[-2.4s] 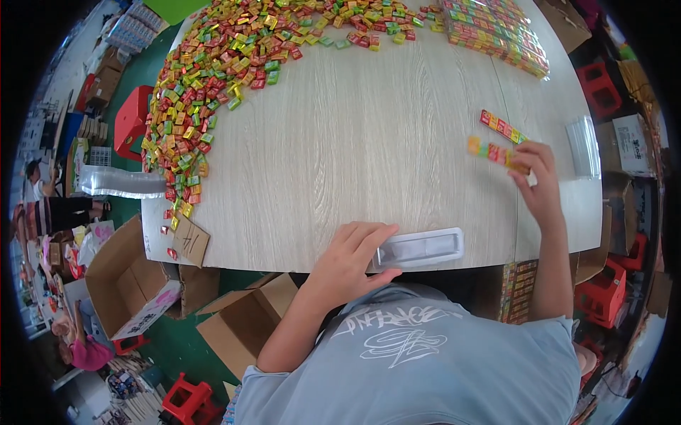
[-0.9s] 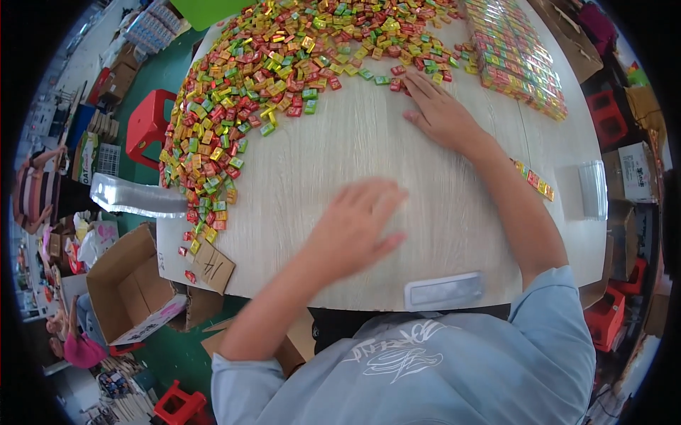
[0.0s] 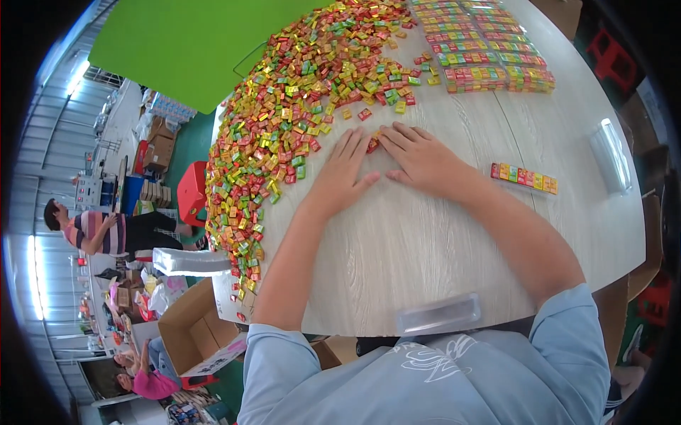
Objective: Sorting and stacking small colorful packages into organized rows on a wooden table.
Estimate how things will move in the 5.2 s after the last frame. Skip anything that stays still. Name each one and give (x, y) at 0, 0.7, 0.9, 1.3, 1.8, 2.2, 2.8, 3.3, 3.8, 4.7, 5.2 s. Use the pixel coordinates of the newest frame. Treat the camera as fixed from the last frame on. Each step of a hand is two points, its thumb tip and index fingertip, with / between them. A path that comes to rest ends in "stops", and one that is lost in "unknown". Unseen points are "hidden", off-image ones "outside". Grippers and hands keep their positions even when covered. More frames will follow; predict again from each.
left hand: (379, 176)/(366, 134) (383, 297)/(367, 255) (375, 292)/(358, 258) (359, 277)/(352, 263) (364, 283)/(364, 267) (369, 289)/(364, 277) (367, 291)/(364, 273) (375, 279)/(382, 260) (358, 299)/(360, 281) (392, 283)/(387, 264) (396, 277)/(395, 259)
right hand: (391, 175)/(383, 135) (429, 283)/(404, 254) (425, 277)/(405, 256) (383, 268)/(378, 257) (391, 270)/(383, 256) (386, 279)/(371, 266) (387, 272)/(376, 264) (422, 253)/(411, 238) (405, 281)/(394, 268) (425, 270)/(413, 251) (429, 265)/(415, 252)

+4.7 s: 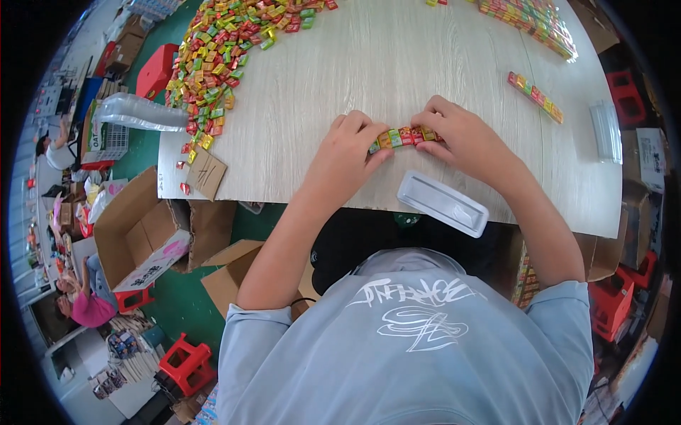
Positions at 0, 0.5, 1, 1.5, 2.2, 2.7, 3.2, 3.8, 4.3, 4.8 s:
clear plastic tray: (443, 203) (443, 203) (443, 203) (421, 179) (411, 170) (404, 169) (405, 168) (409, 167) (414, 172) (427, 181)
pack of colorful candies: (405, 137) (407, 137) (449, 201) (422, 176) (412, 167) (410, 167) (545, 90) (532, 89) hidden hidden
left hand: (386, 155)/(384, 130) (391, 149)/(395, 127) (420, 205)/(437, 182) (395, 189)/(402, 155) (390, 190)/(388, 148) (383, 190)/(385, 149) (377, 190)/(372, 146) (382, 191)/(380, 149) (406, 204)/(398, 150) (412, 207)/(414, 162)
right hand: (425, 148)/(416, 124) (429, 145)/(418, 126) (463, 218)/(464, 191) (446, 197)/(450, 177) (436, 184)/(442, 169) (439, 186)/(440, 165) (553, 115)/(557, 104) (541, 111)/(544, 98) outside (308, 19)/(298, 4)

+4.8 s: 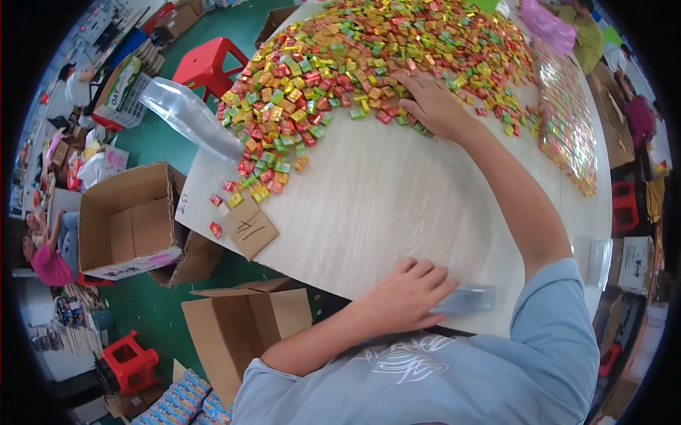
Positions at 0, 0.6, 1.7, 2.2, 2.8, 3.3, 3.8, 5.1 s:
left hand: (438, 317)/(452, 281) (432, 294)/(443, 261) (428, 228)/(435, 215) (434, 236)/(443, 225) (416, 263)/(424, 252) (413, 262)/(421, 248) (419, 253)/(426, 235) (410, 261)/(419, 235)
right hand: (400, 100)/(395, 76) (458, 200)/(450, 171) (472, 234)/(474, 221) (468, 236)/(466, 224) (442, 260)/(442, 249) (467, 209)/(468, 197) (467, 214)/(468, 206) (464, 244)/(465, 229)

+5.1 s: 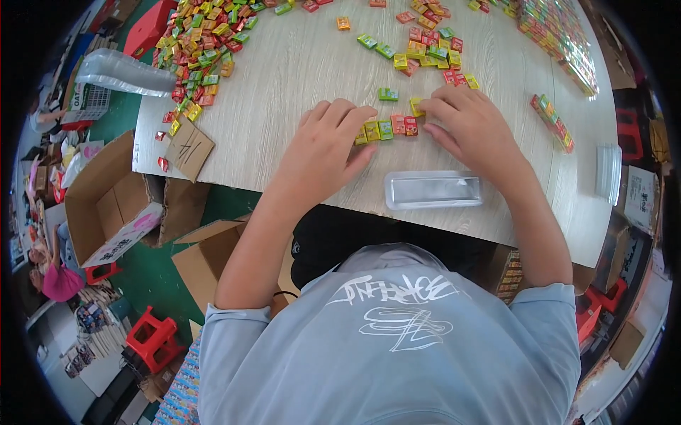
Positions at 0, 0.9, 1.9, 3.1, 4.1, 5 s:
row of colorful candies: (385, 130) (401, 134) (405, 132) (421, 128) stops
left hand: (367, 148)/(371, 115) (385, 150)/(391, 126) (382, 152)/(382, 119) (358, 151)/(353, 112) (368, 154)/(381, 124) (350, 145)/(360, 112)
right hand: (435, 123)/(432, 105) (421, 149)/(411, 121) (428, 149)/(424, 119) (440, 366)/(428, 333) (477, 366)/(469, 350) (512, 373)/(515, 367)

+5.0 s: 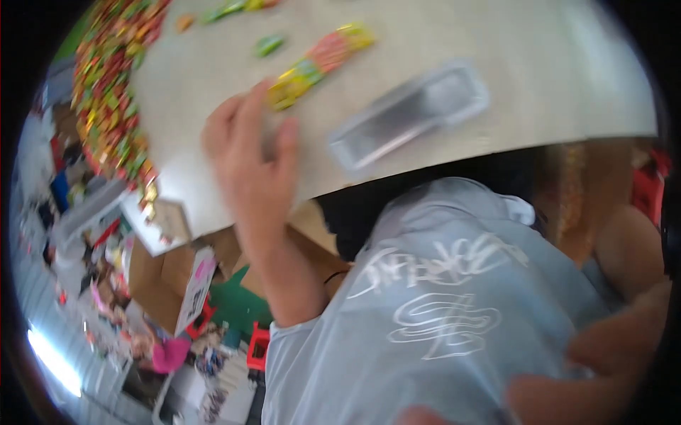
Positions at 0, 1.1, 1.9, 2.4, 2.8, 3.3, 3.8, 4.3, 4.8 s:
left hand: (290, 121)/(270, 83) (259, 114)/(240, 89) (243, 25)/(233, 13) outside outside outside (251, 21)/(239, 14) (259, 23)/(247, 10) (307, 102)/(289, 88)

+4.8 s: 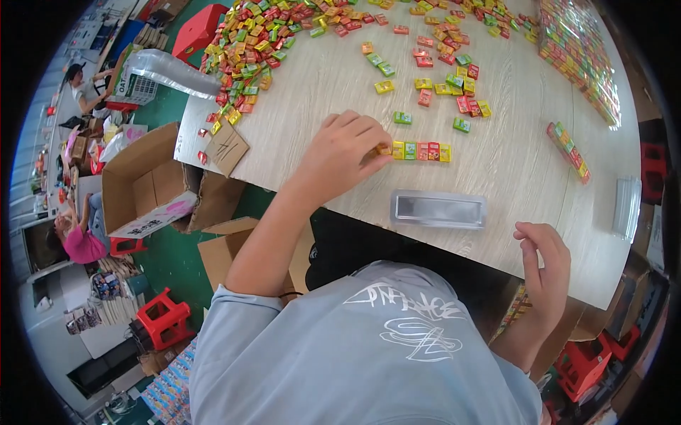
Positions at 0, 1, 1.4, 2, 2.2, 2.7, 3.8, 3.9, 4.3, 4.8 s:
clear plastic tray: (438, 209) (438, 209) (438, 209) (438, 209) (438, 209) (444, 214) (462, 193) (462, 190) (466, 202) (440, 203)
row of colorful candies: (417, 152) (407, 151) (413, 152) (420, 154) (426, 160) (444, 213) (462, 191) (460, 189) (467, 202) (447, 199)
left hand: (385, 160)/(384, 145) (369, 165)/(373, 138) (389, 164)/(393, 137) (406, 163)/(403, 142) (411, 172)/(410, 152) (418, 231)/(422, 203) (443, 207)/(449, 176) (443, 205)/(452, 173) (447, 219)/(457, 185) (414, 218)/(432, 180)
right hand: (528, 242)/(521, 227) (516, 217)/(507, 201) (451, 167)/(440, 138) (446, 164)/(440, 142) (453, 173)/(448, 150) (467, 226)/(467, 202) (479, 198)/(484, 177) (477, 200)/(481, 178) (479, 209)/(484, 189) (452, 234)/(461, 211)

